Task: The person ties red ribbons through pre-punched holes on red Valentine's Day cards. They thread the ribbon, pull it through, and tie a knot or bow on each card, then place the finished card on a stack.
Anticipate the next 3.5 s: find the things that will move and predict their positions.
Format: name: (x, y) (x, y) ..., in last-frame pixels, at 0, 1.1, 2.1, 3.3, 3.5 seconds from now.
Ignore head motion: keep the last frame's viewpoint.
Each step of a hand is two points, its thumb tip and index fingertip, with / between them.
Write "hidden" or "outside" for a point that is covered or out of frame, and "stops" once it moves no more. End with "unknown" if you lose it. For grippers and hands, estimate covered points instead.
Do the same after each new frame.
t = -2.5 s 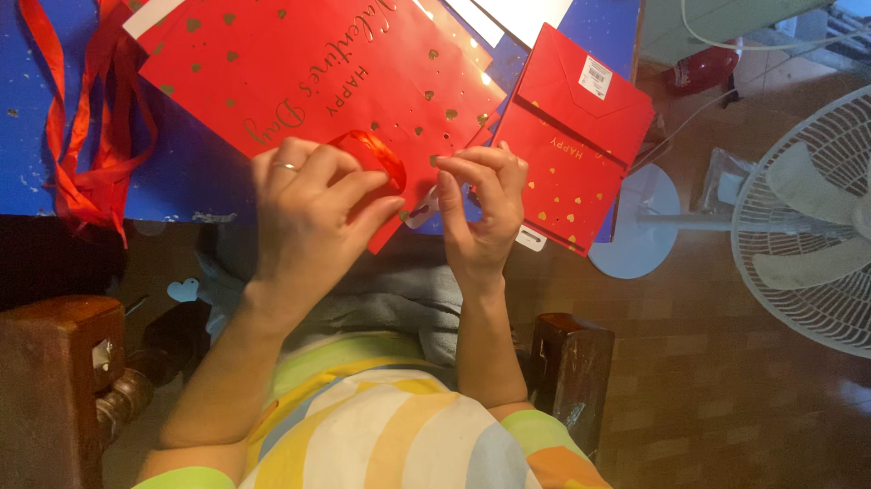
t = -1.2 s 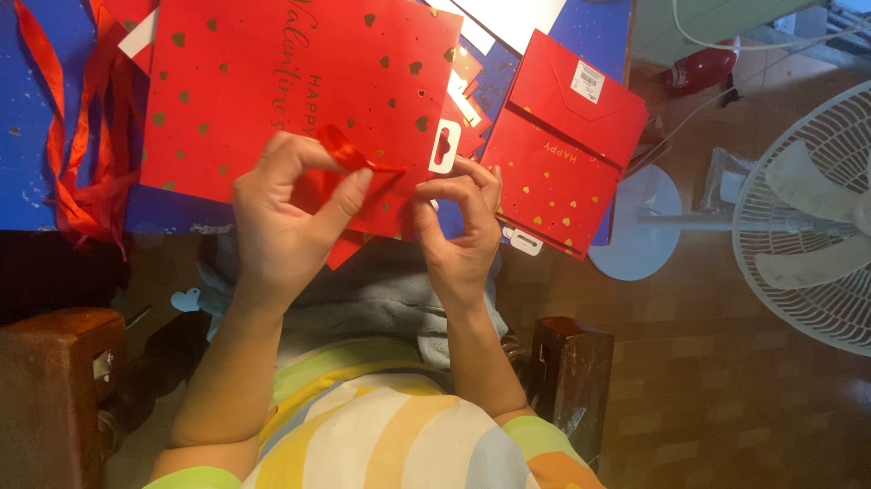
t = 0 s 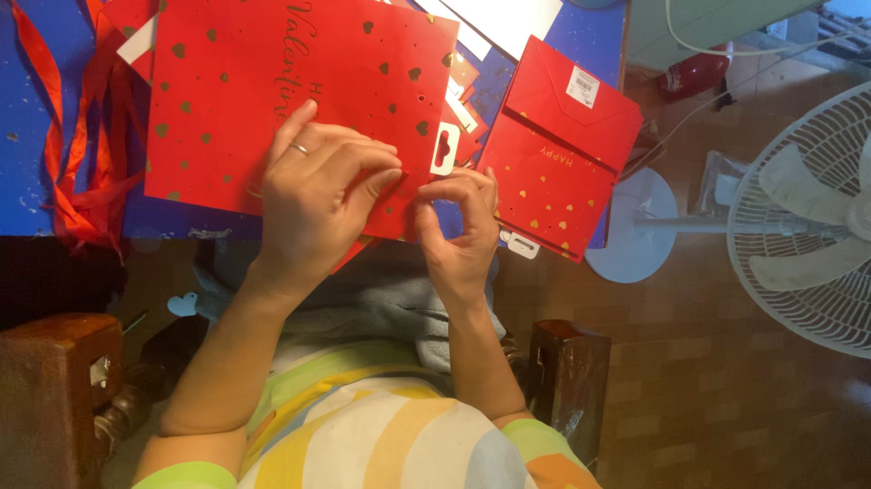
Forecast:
red satin ribbon: (320, 174) (275, 154) (283, 150) (275, 154) (276, 154)
left hand: (400, 170)/(388, 165) (405, 181)/(392, 172) (406, 185)/(396, 155) (375, 171)/(374, 161) (375, 167)/(371, 160)
right hand: (416, 201)/(424, 197) (418, 205)/(429, 197) (415, 200)/(439, 180) (388, 178)/(394, 174) (394, 177)/(400, 173)

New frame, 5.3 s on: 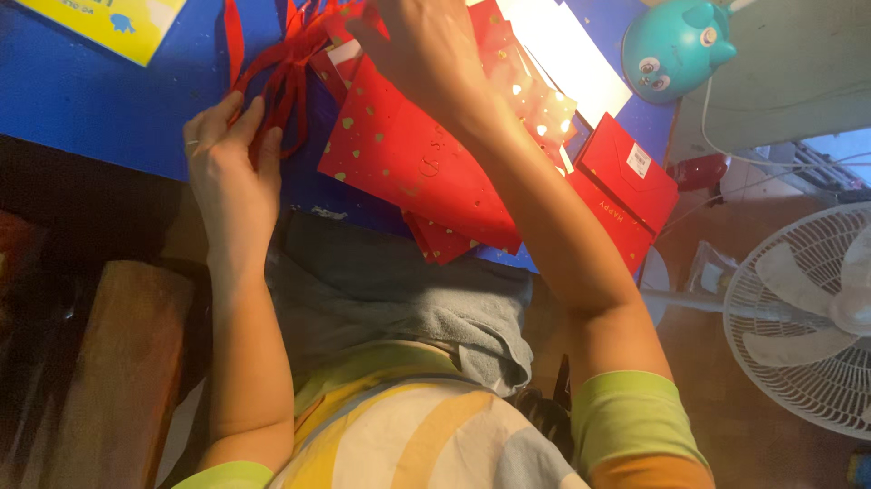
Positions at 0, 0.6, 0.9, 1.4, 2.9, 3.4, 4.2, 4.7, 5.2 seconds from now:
red Valentine's gift bag: (438, 152) (456, 127) (462, 126) (462, 118) (465, 128) (477, 125) stops
red satin ribbon: hidden hidden hidden hidden (538, 203) (544, 205) (549, 234) (557, 217) (554, 223)
left hand: (271, 134)/(258, 104) (329, 168)/(380, 128) (372, 159)/(397, 131) (463, 170)/(372, 89) (539, 199)/(527, 191) (556, 204)/(546, 198) (543, 206)/(546, 193) (544, 208)/(557, 199) (541, 216)/(559, 186)
right hand: (353, 26)/(369, 15) (566, 182)/(569, 164) (549, 197)/(552, 181) (598, 199)/(610, 184) (565, 200)/(565, 187) (558, 199)/(575, 185) (557, 202)/(571, 198) stops

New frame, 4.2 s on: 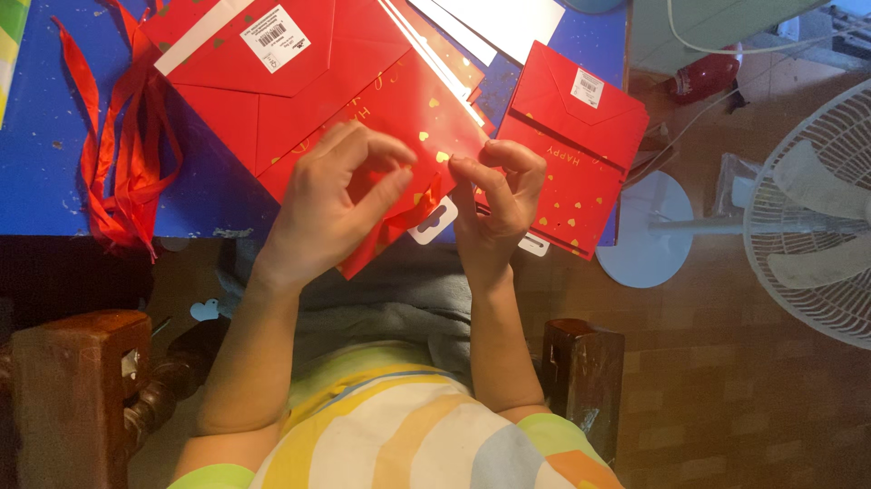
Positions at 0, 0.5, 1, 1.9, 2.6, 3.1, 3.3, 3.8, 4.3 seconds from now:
red satin ribbon: (406, 217) (414, 194) (413, 202) (351, 182) (374, 178) (434, 126) (434, 126) (406, 103) (394, 97)
left hand: (406, 183)/(406, 167) (415, 183)/(419, 171) (414, 193)/(419, 156) (400, 160)/(394, 158) (404, 153)/(392, 157) (361, 166)/(353, 143) (407, 210)/(402, 180) (415, 171)/(401, 166) (408, 170)/(394, 168)
right hand: (450, 169)/(455, 162) (445, 170)/(449, 163) (441, 170)/(447, 162) (421, 191)/(424, 168) (434, 184)/(434, 175) (498, 175)/(465, 150) (492, 182)/(472, 127) (415, 202)/(474, 138) (418, 198)/(445, 142)

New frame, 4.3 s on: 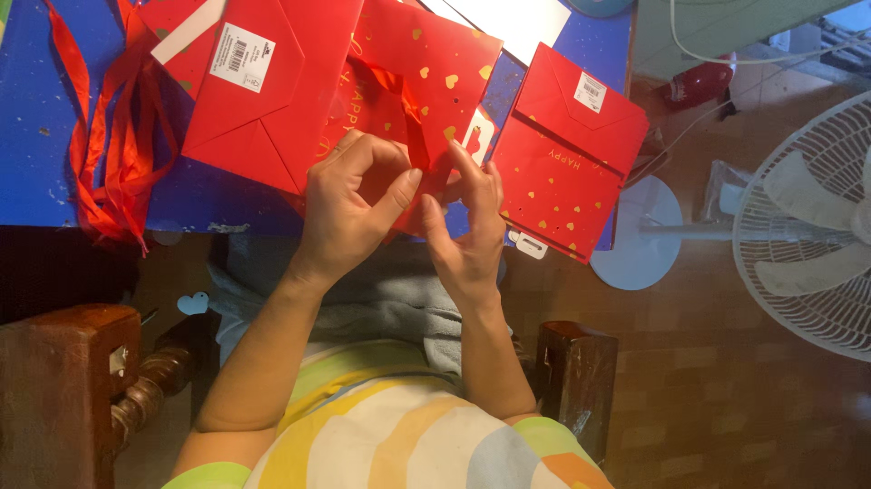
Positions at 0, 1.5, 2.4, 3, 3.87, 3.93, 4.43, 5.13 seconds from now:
red Valentine's gift bag: (340, 98) (335, 104) (330, 104) (330, 103) (338, 112) (338, 110) (352, 111) (337, 117)
red satin ribbon: (406, 98) (383, 104) (375, 88) (378, 84) (371, 91) (369, 90) (355, 67) (110, 89)
left hand: (416, 172)/(401, 170) (421, 171)/(401, 160) (420, 171)/(401, 164) (423, 171)/(400, 160) (415, 168)/(396, 173) (413, 165)/(395, 172) (355, 122)/(354, 106) (141, 116)/(115, 80)
right hand: (423, 200)/(454, 145) (422, 202)/(465, 141) (422, 201)/(447, 151) (430, 203)/(458, 175) (435, 189)/(442, 184) (436, 187)/(442, 184) (456, 179)/(454, 174) (479, 174)/(495, 146)

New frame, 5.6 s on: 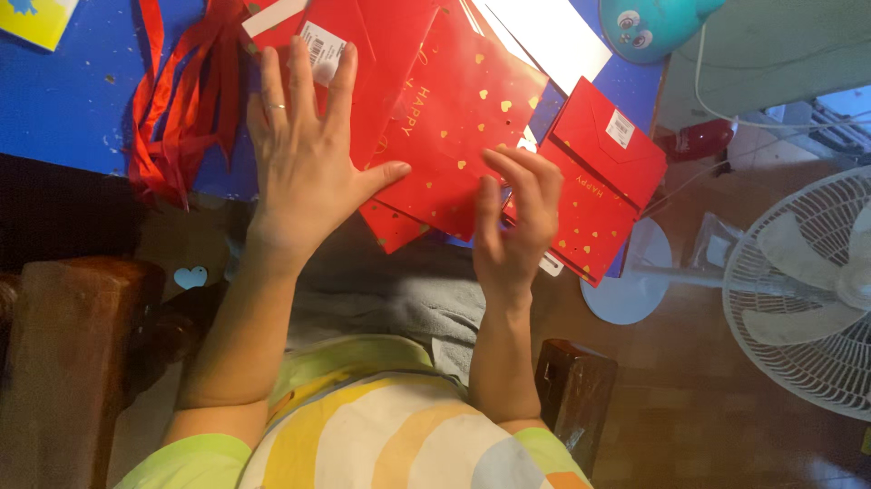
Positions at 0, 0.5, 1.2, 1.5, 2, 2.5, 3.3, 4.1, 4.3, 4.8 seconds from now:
red Valentine's gift bag: (408, 111) (396, 104) (405, 115) (405, 115) (405, 115) (405, 115) (390, 85) (513, 116) (507, 109) (515, 90)
left hand: (402, 164)/(343, 45) (387, 149)/(348, 61) (239, 120)/(224, 83) (185, 193)/(198, 178) (222, 222)/(228, 210) (312, 192)/(318, 183) (448, 173)/(445, 167) (541, 84)/(559, 77) (554, 18)/(565, 30) outside
right hand: (486, 176)/(490, 154) (413, 108)/(415, 98) (325, 256)/(306, 229) (265, 277)/(253, 215) (267, 266)/(257, 211) (394, 271)/(373, 258) (505, 208)/(496, 198) (474, 189)/(482, 177) (435, 163)/(437, 159) (427, 130)/(425, 130)

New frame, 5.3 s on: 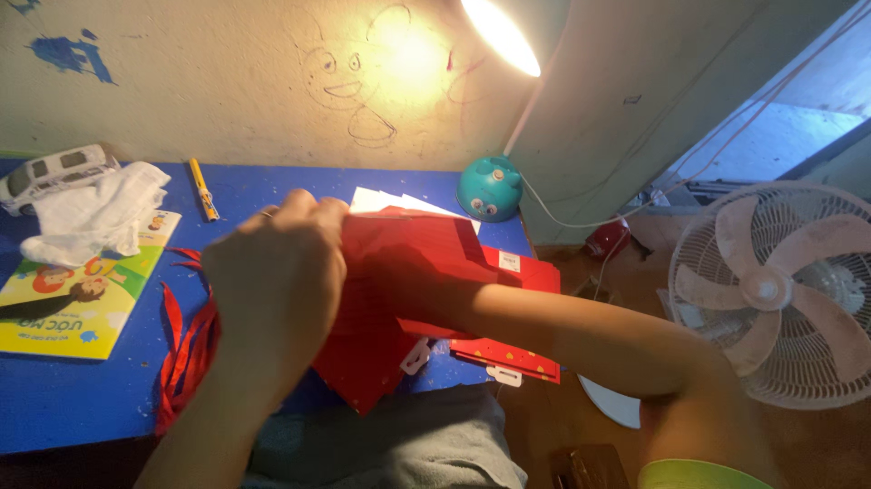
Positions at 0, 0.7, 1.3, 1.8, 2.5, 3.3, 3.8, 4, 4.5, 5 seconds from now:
red Valentine's gift bag: (388, 265) (342, 245) (351, 257) (346, 260) (365, 331) (363, 333) (409, 301) (475, 293) (495, 295) (495, 295)
white cardboard insert: hidden (541, 203) (438, 224) (411, 225) (411, 225) (411, 225) hidden hidden hidden hidden
left hand: (320, 234)/(333, 226) (314, 260)/(316, 244) (421, 356)/(419, 315) (305, 279)/(276, 260) (320, 300)/(276, 258) (331, 324)/(318, 305) unknown
right hand: (371, 290)/(368, 288) (539, 241)/(541, 230) (457, 241)/(444, 239) (434, 245)/(423, 240) (418, 274)/(422, 236) (450, 348)/(444, 344) (480, 340)/(474, 334) (537, 331)/(535, 320) (522, 327)/(526, 311) (432, 328)/(431, 312)

